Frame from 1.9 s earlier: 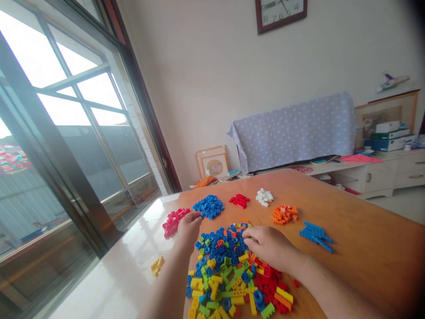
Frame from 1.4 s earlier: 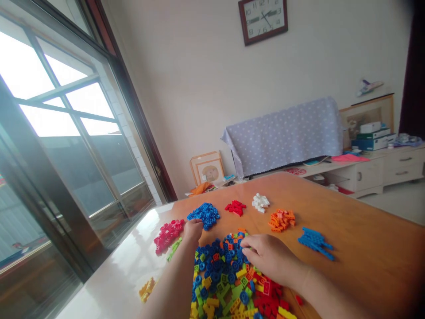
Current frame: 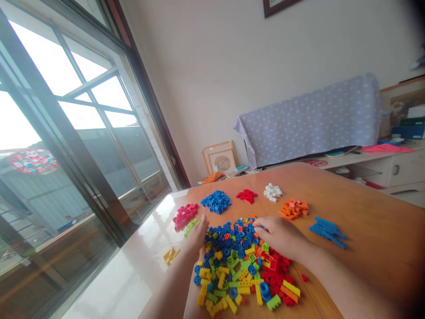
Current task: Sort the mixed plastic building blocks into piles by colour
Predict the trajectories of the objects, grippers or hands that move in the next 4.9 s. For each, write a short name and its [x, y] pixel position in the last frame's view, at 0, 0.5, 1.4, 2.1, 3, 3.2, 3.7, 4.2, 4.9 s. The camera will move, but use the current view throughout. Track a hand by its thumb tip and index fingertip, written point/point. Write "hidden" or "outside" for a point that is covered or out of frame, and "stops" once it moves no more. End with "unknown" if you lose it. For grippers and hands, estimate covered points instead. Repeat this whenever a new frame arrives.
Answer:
left hand: [205, 215]/[210, 223] [215, 214]/[221, 222] [211, 225]/[212, 223] [191, 224]/[192, 225] [199, 228]/[201, 227] [207, 225]/[209, 224] [223, 216]/[226, 214] [223, 211]/[224, 214] [224, 210]/[228, 208]

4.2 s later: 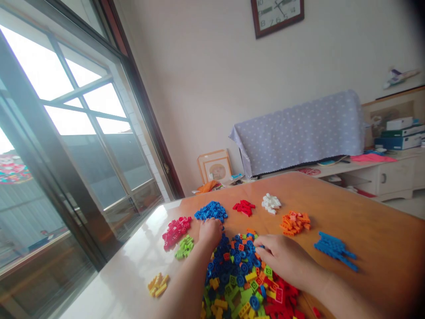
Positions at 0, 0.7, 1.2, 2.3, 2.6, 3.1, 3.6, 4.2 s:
left hand: [220, 227]/[221, 230] [221, 226]/[225, 223] [219, 231]/[219, 229] [226, 278]/[229, 264] [223, 272]/[229, 268] [222, 269]/[229, 267] [224, 269]/[229, 269] [239, 280]/[235, 275]
right hand: [260, 248]/[257, 254] [260, 247]/[257, 251] [261, 249]/[262, 258] [265, 261]/[263, 261] [261, 260]/[262, 264] [282, 285]/[279, 276] [272, 290]/[274, 289] [239, 258]/[246, 273]

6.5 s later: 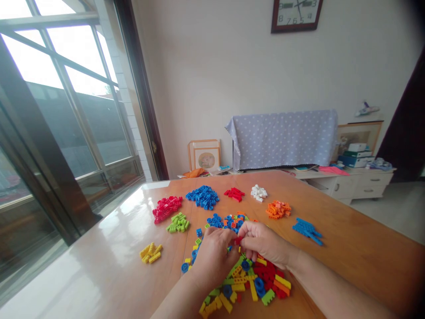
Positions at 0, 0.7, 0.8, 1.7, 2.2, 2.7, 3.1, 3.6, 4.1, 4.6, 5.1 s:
small red block: [238, 240] [238, 240] [238, 241] [237, 240] [238, 241] [235, 236] [239, 228] [240, 210] [245, 197] [240, 199] hidden
left hand: [233, 248]/[237, 246] [232, 249]/[236, 247] [232, 249]/[236, 247] [232, 249]/[237, 247] [233, 248]/[238, 247] [233, 243]/[235, 246] [225, 235]/[227, 227] [219, 234]/[220, 233] [219, 233]/[219, 234] [218, 231]/[219, 233] [216, 230]/[218, 230]
right hand: [242, 244]/[241, 241] [243, 245]/[239, 241] [242, 245]/[239, 241] [241, 244]/[241, 241] [242, 244]/[242, 241] [240, 240]/[238, 233] [242, 230]/[242, 229] [243, 214]/[246, 212] [245, 194]/[246, 195] [242, 192]/[243, 194] unknown

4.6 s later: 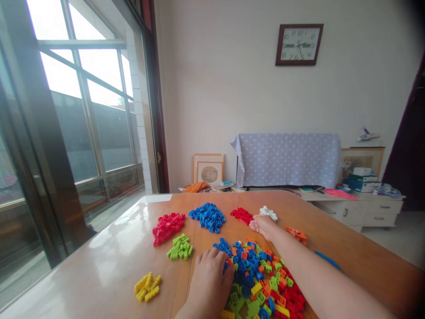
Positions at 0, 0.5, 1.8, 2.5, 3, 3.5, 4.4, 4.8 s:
small blue block: hidden hidden hidden hidden hidden [233, 263] [232, 262] [228, 234]
left hand: [231, 265]/[231, 267] [229, 263]/[231, 263] [234, 286]/[236, 275] [225, 285]/[236, 279] [225, 282]/[235, 276] [235, 269]/[235, 260] [237, 269]/[232, 258] [203, 256]/[208, 252]

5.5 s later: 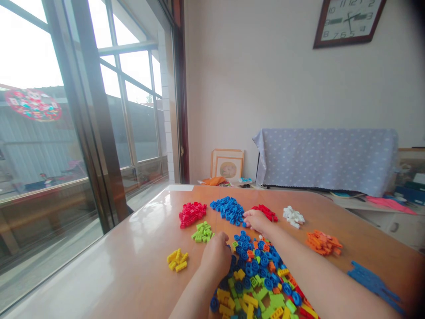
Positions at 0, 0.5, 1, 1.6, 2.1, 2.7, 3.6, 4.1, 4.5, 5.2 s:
small blue block: hidden hidden hidden [226, 246] [233, 234] [242, 222] hidden hidden hidden hidden
left hand: [225, 249]/[229, 242] [223, 248]/[227, 240] [223, 250]/[227, 241] [225, 251]/[229, 246] [234, 235]/[233, 234] [232, 232]/[229, 234] [227, 230]/[226, 233] [236, 235]/[232, 239] [254, 255]/[254, 252] [265, 267]/[267, 267]
right hand: [246, 220]/[244, 217] [248, 226]/[246, 226] [244, 227]/[244, 228] [243, 221]/[242, 219] [241, 233]/[237, 229] [243, 227]/[241, 224] unknown

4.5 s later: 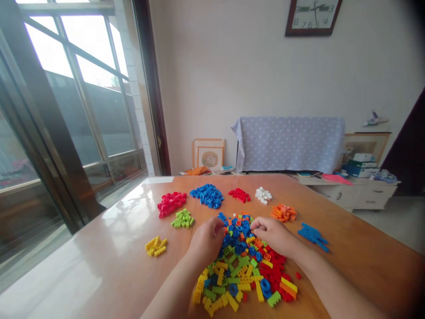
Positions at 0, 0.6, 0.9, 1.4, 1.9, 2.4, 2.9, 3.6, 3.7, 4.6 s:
narrow yellow block: hidden hidden [245, 230] [242, 228] [228, 224] [190, 240] [148, 256] [160, 253] [163, 254] hidden
left hand: [224, 231]/[224, 229] [233, 238]/[234, 238] [237, 238]/[237, 236] [243, 233]/[238, 237] [224, 230]/[224, 233] [180, 232]/[179, 235] [153, 259]/[150, 261] [165, 251]/[162, 253] [169, 251]/[167, 255] [218, 229]/[216, 233]
right hand: [256, 232]/[253, 231] [251, 239]/[251, 241] [247, 233]/[247, 233] [247, 231]/[247, 230] [248, 237]/[243, 234] [255, 230]/[251, 233] [254, 233]/[253, 238] [260, 231]/[259, 234] [263, 234]/[262, 236] [267, 245]/[261, 243]

